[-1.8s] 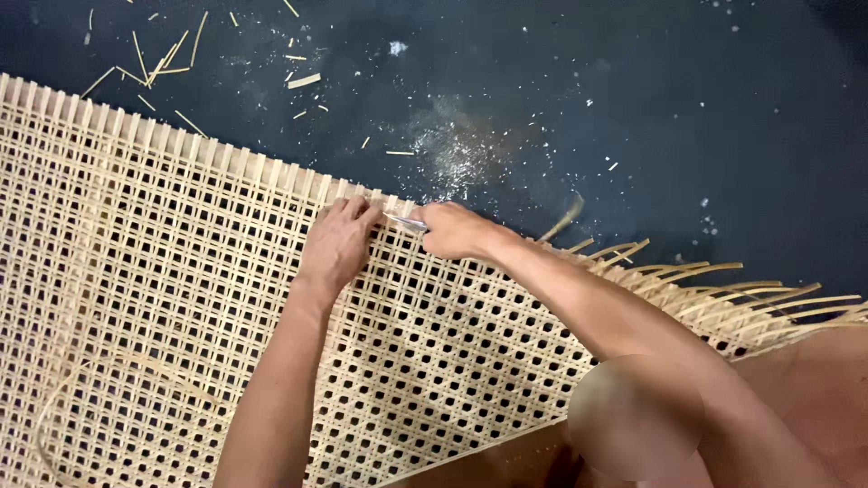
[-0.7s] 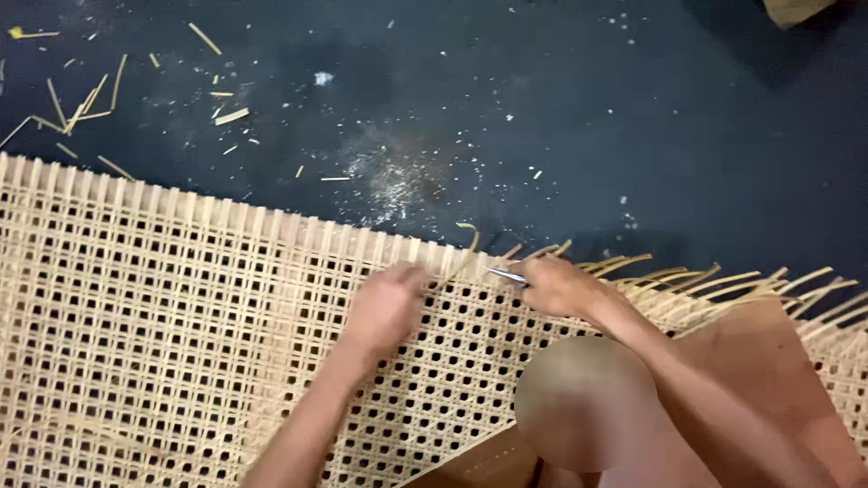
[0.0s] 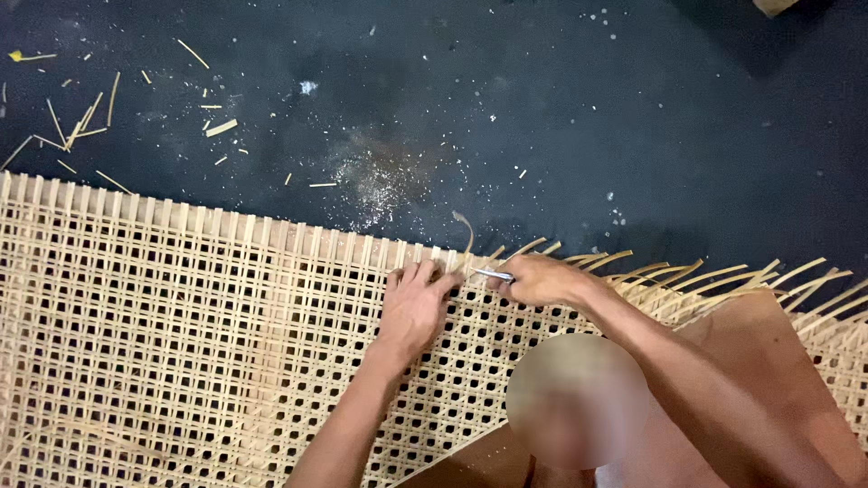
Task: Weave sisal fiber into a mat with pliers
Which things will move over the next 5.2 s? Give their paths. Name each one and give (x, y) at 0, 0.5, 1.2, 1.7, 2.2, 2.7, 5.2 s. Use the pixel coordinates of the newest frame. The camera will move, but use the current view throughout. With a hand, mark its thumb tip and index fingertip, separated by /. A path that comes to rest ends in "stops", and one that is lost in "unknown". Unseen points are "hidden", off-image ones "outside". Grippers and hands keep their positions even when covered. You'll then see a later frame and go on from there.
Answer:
metal weaving tool with black band: (507, 277) (516, 229) (469, 197) (483, 205) (470, 250) (543, 233) (189, 204)
short cane strip: (469, 241) (441, 251) (430, 292) (433, 293) (440, 281) (492, 263) hidden
left hand: (437, 299)/(458, 288) (428, 284)/(436, 284) (432, 327)/(438, 344) (433, 321)/(442, 333) (436, 300)/(435, 305) (437, 318)/(423, 283) unknown
right hand: (504, 292)/(496, 292) (510, 241)/(495, 224) (443, 259)/(447, 267) (459, 261)/(456, 264) (454, 272)/(455, 266) (538, 247)/(540, 246) (175, 228)/(181, 225)

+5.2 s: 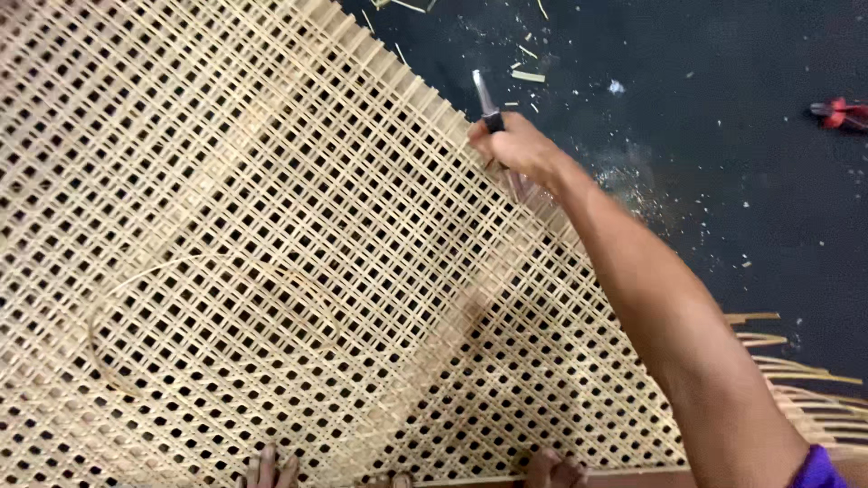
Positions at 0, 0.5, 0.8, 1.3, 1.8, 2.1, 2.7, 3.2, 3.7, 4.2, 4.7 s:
metal weaving tool with black band: (498, 131) (475, 139) (480, 130) (465, 121) (439, 137) (419, 231) (494, 325) (694, 202) (367, 366) (404, 319) (405, 325)
long thin cane strand: (197, 258) (197, 258) (197, 258) (197, 258) (197, 258) (197, 258) (427, 351) (466, 257) (361, 387) (321, 364) (323, 343)
right hand: (472, 145)/(466, 143) (458, 155)/(455, 151) (471, 148)/(471, 145) (454, 146)/(430, 117) (422, 145)/(445, 166) (420, 256)/(427, 251) (474, 346)/(481, 358) (633, 207)/(639, 211) (363, 376)/(361, 391) (358, 337)/(366, 334) (374, 337)/(379, 323)

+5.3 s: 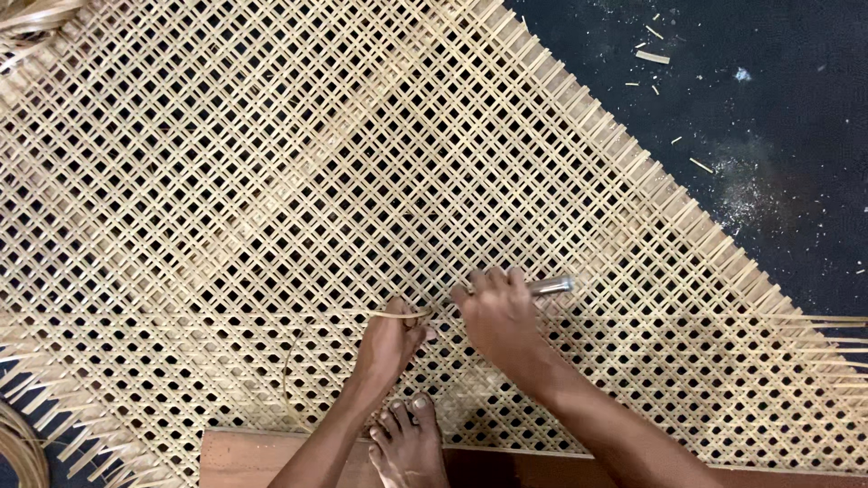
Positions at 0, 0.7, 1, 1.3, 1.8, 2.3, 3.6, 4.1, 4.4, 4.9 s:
metal weaving tool with black band: (518, 291) (523, 295) (491, 306) (505, 314) (535, 290) (525, 302) (522, 287) (544, 302) (527, 311) (630, 267)
long thin cane strand: (393, 314) (410, 302) (422, 315) (466, 331) (386, 328) (416, 309) (404, 309) (415, 307) (419, 306) (450, 303)
left hand: (428, 334)/(416, 331) (440, 313)/(432, 313) (417, 330)/(426, 359) (454, 334)/(461, 331) (445, 347)/(444, 352) (463, 320)/(452, 318) (468, 329)/(462, 316) (495, 321)/(487, 304) (491, 317)/(483, 288) (404, 359)/(395, 346)
right hand: (465, 300)/(466, 297) (484, 302)/(493, 282) (464, 303)/(464, 305) (485, 333)/(486, 335) (510, 304)/(501, 297) (497, 305)/(498, 291) (507, 319)/(499, 303) (511, 308)/(512, 284) (515, 317)/(516, 304) (595, 254)/(601, 243)

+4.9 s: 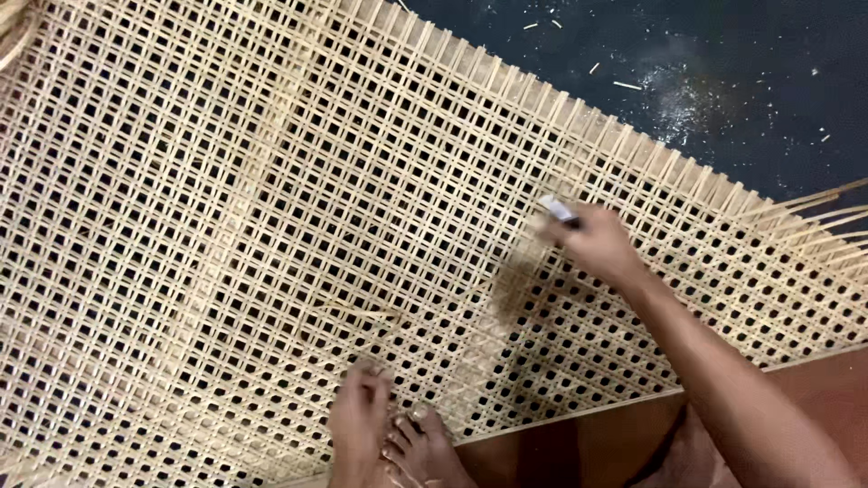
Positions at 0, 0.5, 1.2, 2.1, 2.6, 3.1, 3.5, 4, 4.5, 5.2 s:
metal weaving tool with black band: (571, 221) (498, 283) (831, 198) (537, 293) (523, 256) (517, 274) (536, 271) (560, 237) (571, 251) (543, 274)
long thin cane strand: (420, 305) (371, 358) (603, 257) (484, 326) (438, 314) (467, 306) (504, 299) (469, 304) (469, 305) (460, 313)
left hand: (388, 376)/(379, 365) (394, 315)/(406, 309) (436, 309)/(436, 298) (475, 330)/(483, 342) (462, 330)/(470, 340) (485, 321)/(475, 339) (493, 312)/(496, 312) (483, 310)/(489, 325) (491, 318)/(495, 334) (436, 363)/(432, 361)
right hand: (530, 221)/(539, 203) (481, 290)/(488, 302) (786, 208)/(795, 209) (502, 297)/(505, 300) (495, 282)/(494, 281) (491, 287)/(489, 277) (529, 285)/(524, 284) (527, 270)/(533, 273) (539, 271)/(540, 271) (525, 267)/(521, 273)

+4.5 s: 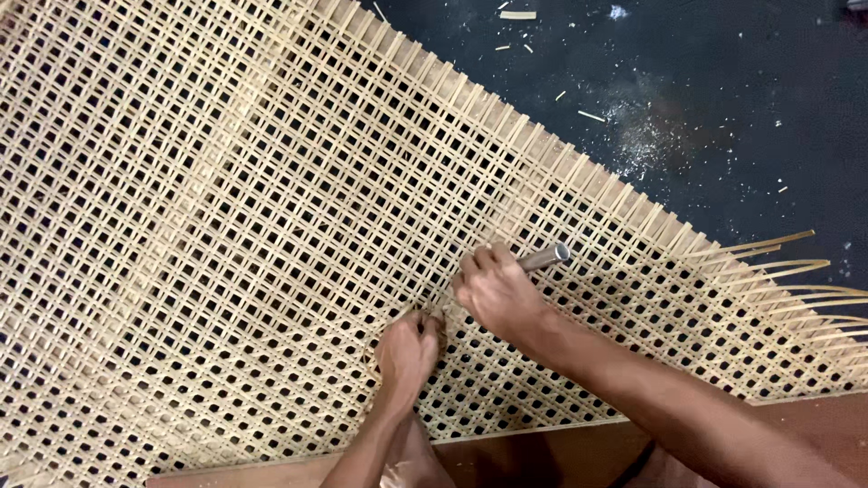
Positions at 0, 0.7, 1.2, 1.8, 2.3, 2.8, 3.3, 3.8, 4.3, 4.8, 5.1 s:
metal weaving tool with black band: (513, 270) (489, 289) (534, 276) (556, 250) (547, 251) (512, 279) (567, 245) (744, 268) (856, 287) (769, 207) (577, 281)
long thin cane strand: (414, 312) (401, 318) (490, 291) (420, 308) (427, 306) (434, 298) (455, 290) (544, 280) (622, 290) (641, 264) (493, 319)
left hand: (433, 326)/(437, 343) (367, 364)/(366, 362) (493, 304)/(493, 308) (449, 315)/(452, 331) (453, 322)/(462, 333) (462, 303)/(458, 296) (399, 348)/(391, 344) (419, 311)/(409, 302) (395, 364)/(394, 350) (559, 301)/(557, 303) (527, 332)/(485, 328)
right hand: (479, 285)/(481, 286) (473, 280)/(468, 286) (531, 282)/(526, 281) (487, 270)/(514, 273) (500, 272)/(504, 277) (482, 284)/(484, 273) (532, 246)/(537, 249) (667, 239)/(671, 250) (839, 290)/(858, 298) (744, 212)/(748, 210) (540, 288)/(528, 296)

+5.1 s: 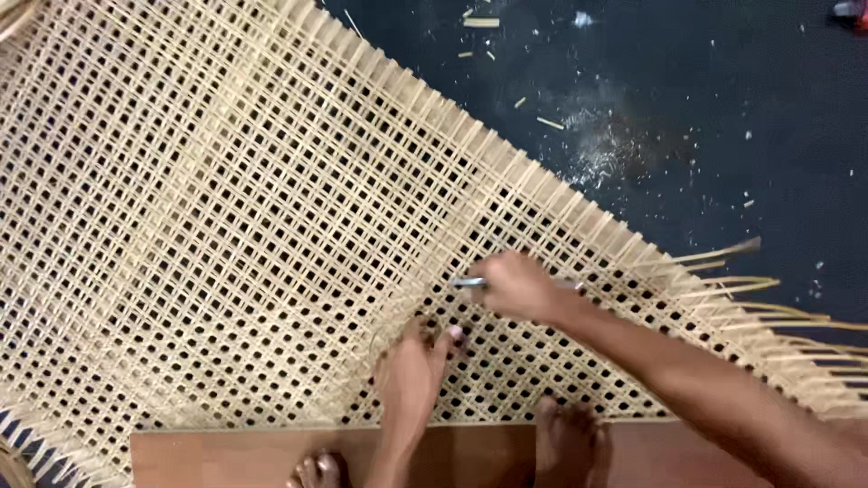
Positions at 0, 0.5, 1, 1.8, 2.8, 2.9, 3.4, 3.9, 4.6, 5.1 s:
metal weaving tool with black band: (515, 283) (501, 238) (457, 238) (499, 277) (542, 234) (538, 241) (506, 265) (545, 256) (556, 261) (573, 245)
long thin cane strand: (431, 314) (399, 308) (409, 301) (472, 297) (453, 287) (454, 285) (461, 282) (474, 275) (496, 269) (442, 287)
left hand: (456, 329)/(427, 323) (431, 323)/(437, 344) (427, 324)/(440, 330) (475, 308)/(468, 298) (457, 295)/(462, 312) (462, 293)/(460, 311) (460, 297)/(453, 311) (442, 307)/(424, 304) (464, 299)/(466, 282) (486, 300)/(483, 285)
right hand: (478, 288)/(469, 295) (468, 270)/(470, 270) (447, 265)/(447, 268) (489, 297)/(488, 300) (494, 269)/(505, 256) (488, 273)/(498, 253) (488, 277)/(484, 267) (521, 265)/(513, 259) (530, 269)/(531, 268) (529, 252)/(530, 252)

